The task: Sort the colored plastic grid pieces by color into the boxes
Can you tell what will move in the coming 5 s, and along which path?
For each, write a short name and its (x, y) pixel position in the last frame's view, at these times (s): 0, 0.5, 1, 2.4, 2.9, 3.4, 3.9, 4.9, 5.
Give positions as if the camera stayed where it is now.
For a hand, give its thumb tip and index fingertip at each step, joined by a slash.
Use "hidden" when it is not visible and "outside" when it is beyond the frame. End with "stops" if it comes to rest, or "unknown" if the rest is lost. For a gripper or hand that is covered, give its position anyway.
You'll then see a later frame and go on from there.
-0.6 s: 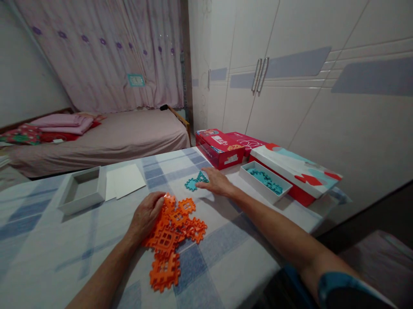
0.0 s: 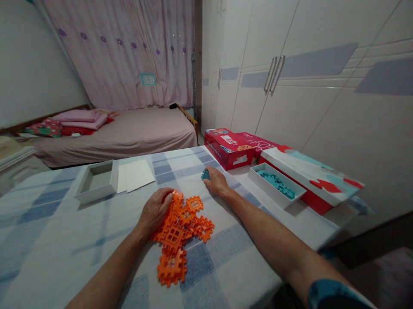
teal plastic grid pieces: (206, 174) (219, 160) (285, 182) hidden hidden hidden hidden hidden hidden
white card with blue print: (139, 174) (139, 174) (139, 174) (139, 174) (133, 171) (198, 168) (270, 164) (277, 183) (276, 183)
right hand: (206, 180)/(204, 171) (224, 165)/(219, 153) (287, 184)/(281, 175) (160, 184)/(159, 176) (121, 195)/(140, 178) unknown

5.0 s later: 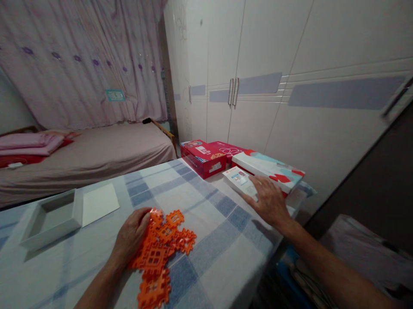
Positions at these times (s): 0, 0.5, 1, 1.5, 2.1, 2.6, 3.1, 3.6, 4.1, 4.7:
shallow white box: (54, 218) (54, 218) (54, 218) (54, 218) (54, 218) (55, 210) (61, 221) (148, 201) (180, 190) (225, 192)
left hand: (151, 213)/(154, 212) (151, 214)/(154, 212) (150, 214)/(153, 212) (149, 212)/(154, 211) (132, 208)/(140, 204) (65, 217)/(71, 209) (56, 240)/(63, 237) (140, 222)/(145, 221) (183, 215)/(185, 214) (129, 225)/(134, 223)
right hand: (246, 193)/(251, 178) (249, 190)/(248, 182) (250, 190)/(247, 183) (210, 194)/(206, 187) (182, 209)/(179, 210) (183, 210)/(179, 212) (184, 210)/(179, 212) (184, 204)/(179, 204) (190, 196)/(187, 187) (237, 189)/(231, 185)

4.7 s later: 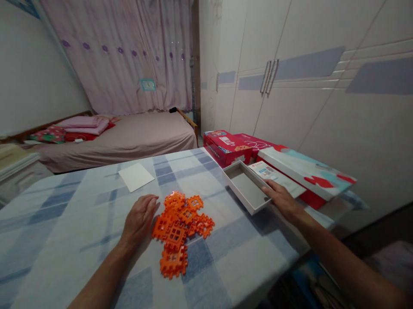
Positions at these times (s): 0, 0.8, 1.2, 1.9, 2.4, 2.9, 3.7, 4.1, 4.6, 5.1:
shallow white box: (247, 186) (253, 193) (251, 189) stops
large bunch of orange grid pieces: (177, 217) (177, 217) (177, 217) (177, 217) (172, 215) (177, 211) (175, 204) (178, 200) (245, 168) (250, 185)
left hand: (156, 200)/(159, 200) (160, 202)/(160, 204) (160, 202)/(161, 204) (164, 204)/(168, 197) (160, 201)/(168, 201) (168, 205)/(171, 194) (172, 208)/(173, 195) (167, 201)/(170, 193) (174, 206)/(173, 200) (174, 207)/(174, 200)
right hand: (262, 185)/(255, 180) (254, 211)/(250, 207) (251, 203)/(248, 200) (210, 230)/(204, 194) (169, 248)/(166, 205) (177, 231)/(180, 192) (181, 214)/(176, 187) (184, 202)/(180, 183) (245, 171)/(246, 158) (253, 177)/(248, 174)

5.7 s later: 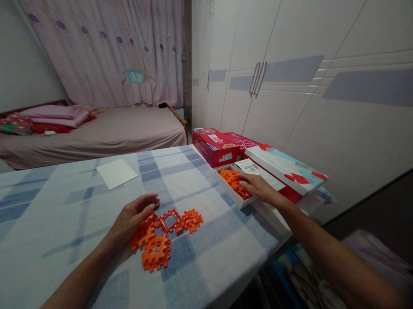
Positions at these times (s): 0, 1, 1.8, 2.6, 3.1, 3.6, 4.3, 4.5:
large bunch of orange grid pieces: (234, 182) (232, 180) (235, 179) (228, 178) (227, 177) (233, 183) stops
small bunch of orange grid pieces: (190, 221) (190, 221) (190, 221) (190, 221) (190, 221) (187, 222) (209, 196) (238, 183)
right hand: (241, 180)/(233, 179) (232, 177)/(228, 169) (241, 171)/(238, 166) (229, 178)/(226, 176) (228, 175)/(226, 175) (182, 233)/(188, 219) (210, 198)/(208, 195) (239, 182)/(237, 180)

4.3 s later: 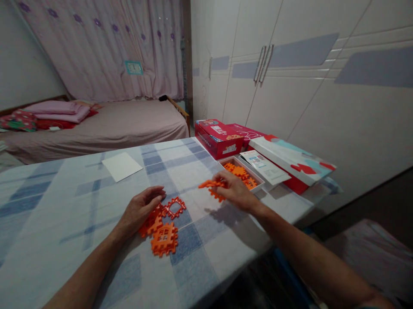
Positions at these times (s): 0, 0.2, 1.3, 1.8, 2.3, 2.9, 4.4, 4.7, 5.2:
small bunch of orange grid pieces: (214, 187) (242, 174) (246, 181) hidden hidden hidden hidden hidden hidden
orange square frame piece: (174, 208) (174, 208) (174, 208) (174, 208) (189, 193) (235, 171) hidden hidden hidden
orange window grid pieces: (161, 234) (161, 234) (161, 234) (161, 234) (161, 234) (161, 234) (151, 221) (152, 220) (242, 167)
left hand: (165, 196)/(165, 190) (165, 196)/(165, 190) (166, 196)/(165, 190) (163, 195)/(164, 189) (163, 195)/(164, 189) (164, 196)/(164, 190) (140, 183)/(152, 184) (143, 183)/(152, 184) (145, 184)/(154, 185)
right hand: (215, 188)/(214, 186) (244, 173)/(242, 171) (246, 178)/(243, 177) (200, 203)/(192, 193) (190, 201)/(185, 188) (235, 174)/(231, 168) (144, 236)/(148, 210) (146, 235)/(147, 210) (237, 170)/(237, 164)

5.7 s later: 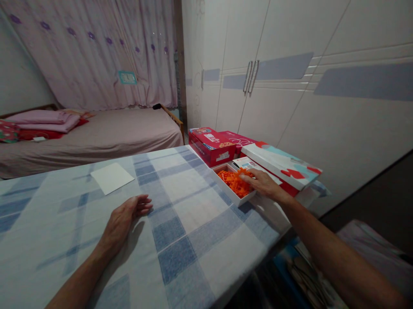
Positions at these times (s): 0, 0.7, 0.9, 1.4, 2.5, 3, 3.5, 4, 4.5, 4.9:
orange window grid pieces: (243, 179) (228, 174) (225, 174) hidden hidden hidden hidden hidden hidden hidden
white card with red lettering: (112, 178) (112, 178) (112, 178) (112, 178) (104, 176) (105, 177) (87, 166) (132, 192) (227, 170) (231, 177)
left hand: (138, 197)/(147, 198) (140, 197)/(149, 199) (140, 197)/(149, 199) (142, 197)/(149, 199) (84, 207)/(98, 199) (90, 204)/(98, 198) (86, 200)/(99, 193) (131, 196)/(140, 188) (133, 197)/(150, 195) (135, 198)/(150, 197)
right hand: (242, 175)/(241, 178) (226, 174)/(224, 167) (226, 176)/(221, 171) (245, 185)/(242, 185) (102, 191)/(120, 177) (112, 188)/(127, 172) (117, 173)/(112, 171) (147, 225)/(149, 185) (227, 186)/(233, 169) (232, 191)/(237, 179)

